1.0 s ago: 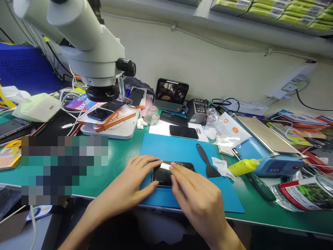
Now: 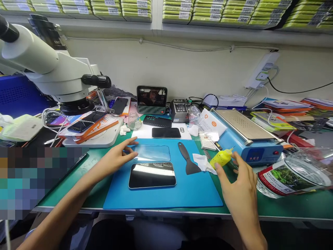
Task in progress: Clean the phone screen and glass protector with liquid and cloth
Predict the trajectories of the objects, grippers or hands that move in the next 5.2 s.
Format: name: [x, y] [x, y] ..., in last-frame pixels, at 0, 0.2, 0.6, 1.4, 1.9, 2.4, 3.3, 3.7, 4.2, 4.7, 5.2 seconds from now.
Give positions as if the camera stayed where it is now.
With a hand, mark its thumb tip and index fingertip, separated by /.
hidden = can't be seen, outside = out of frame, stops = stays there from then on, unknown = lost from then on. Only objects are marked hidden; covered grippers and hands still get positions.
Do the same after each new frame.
yellow squeeze bottle: [221, 159] [219, 157] [196, 147] [162, 152] [173, 151] [176, 152] [225, 155] [224, 158] [219, 158] stops
white cleaning cloth: [203, 163] [203, 163] [203, 163] [203, 163] [203, 163] [203, 163] [203, 163] [203, 163] [180, 146] [149, 151] [147, 150]
left hand: [138, 152]/[138, 138] [137, 157]/[139, 140] [136, 159]/[143, 142] [135, 157]/[143, 134] [136, 158]/[142, 134] [136, 158]/[142, 136] [138, 158]/[142, 139] [136, 158]/[140, 140] [136, 159]/[140, 139] [137, 158]/[138, 144] [137, 158]/[138, 147]
right hand: [217, 162]/[232, 151] [213, 159]/[223, 152] [192, 151]/[198, 136] [161, 155]/[163, 148] [169, 152]/[173, 145] [172, 152]/[178, 146] [219, 157]/[234, 145] [214, 168]/[215, 154] [184, 148]/[183, 147] [151, 151]/[150, 149] [150, 145]/[150, 149]

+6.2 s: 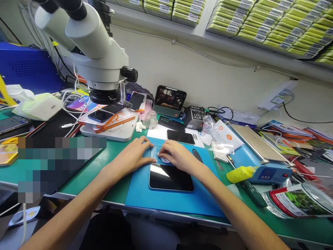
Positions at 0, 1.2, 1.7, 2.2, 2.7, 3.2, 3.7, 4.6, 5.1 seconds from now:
white cleaning cloth: [164, 159] [168, 154] [174, 149] [168, 148] [175, 149] [182, 154] [184, 163] [177, 162] [172, 155]
right hand: [159, 155]/[160, 157] [166, 154]/[167, 153] [171, 152]/[173, 150] [164, 150]/[164, 144] [171, 149]/[171, 143] [181, 153]/[180, 155] [186, 159]/[183, 163] [179, 159]/[175, 164] [173, 154]/[170, 157]

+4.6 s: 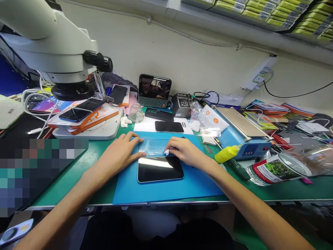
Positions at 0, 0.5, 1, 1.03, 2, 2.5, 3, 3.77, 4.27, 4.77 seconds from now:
white cleaning cloth: [167, 151] [161, 146] [152, 142] [153, 144] [147, 134] [149, 154] [140, 144] [201, 154] [198, 168] [199, 225]
left hand: [144, 153]/[142, 143] [143, 152]/[142, 141] [144, 153]/[142, 140] [144, 153]/[142, 140] [141, 154]/[144, 140] [140, 153]/[143, 141] [141, 153]/[140, 143] [141, 148]/[142, 135] [174, 172]/[177, 161] [186, 219]/[173, 234]
right hand: [168, 149]/[165, 154] [162, 144]/[160, 148] [151, 141]/[150, 144] [153, 143]/[151, 146] [144, 136]/[145, 135] [150, 150]/[147, 155] [135, 146]/[138, 143] [202, 149]/[198, 149] [204, 171]/[203, 172] [214, 200]/[198, 203]

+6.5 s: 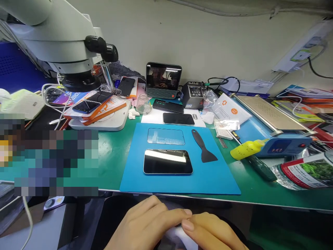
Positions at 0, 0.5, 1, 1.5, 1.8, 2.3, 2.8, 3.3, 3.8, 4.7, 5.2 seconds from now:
white cleaning cloth: [180, 237] [166, 223] [173, 202] [171, 156] [169, 162] [173, 163] [158, 153] [156, 158] [183, 167] [183, 169] [193, 166]
left hand: [185, 244]/[189, 215] [166, 228]/[170, 224] [161, 201]/[168, 202] [158, 159]/[165, 162] [151, 170]/[164, 169] [145, 162]/[150, 148] [144, 169]/[146, 141] [140, 170]/[146, 141] [134, 164]/[142, 140] [131, 161]/[137, 137] [132, 161]/[138, 138]

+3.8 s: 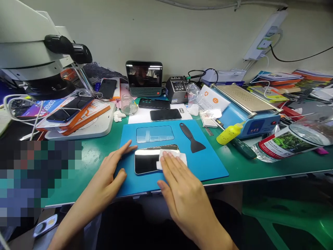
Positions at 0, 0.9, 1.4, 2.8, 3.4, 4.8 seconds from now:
white cleaning cloth: [172, 160] [171, 162] [181, 157] [178, 152] [144, 162] [200, 140]
left hand: [124, 166]/[130, 140] [120, 163]/[124, 138] [121, 163]/[125, 139] [115, 162]/[120, 140] [106, 160]/[114, 142] [130, 139]/[134, 130]
right hand: [159, 180]/[158, 157] [155, 185]/[159, 158] [162, 174]/[170, 151] [165, 170]/[168, 147] [114, 191]/[125, 161] [210, 135]/[199, 130]

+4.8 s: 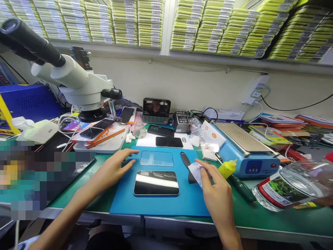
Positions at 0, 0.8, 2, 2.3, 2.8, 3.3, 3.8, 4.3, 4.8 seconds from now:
clear glass screen protector: [157, 158] [157, 158] [151, 170] [150, 176] [159, 178] [157, 181] stops
left hand: [135, 160]/[139, 152] [141, 155]/[144, 144] [127, 163]/[141, 175] [132, 157]/[142, 177] [137, 184]/[137, 155] [143, 192]/[144, 168] [138, 194]/[139, 169] [137, 192]/[138, 170] [137, 191]/[139, 170]
right hand: [201, 168]/[193, 162] [199, 170]/[199, 157] [176, 171]/[168, 145] [174, 181]/[172, 149] [171, 186]/[173, 166] [168, 189]/[169, 168] stops

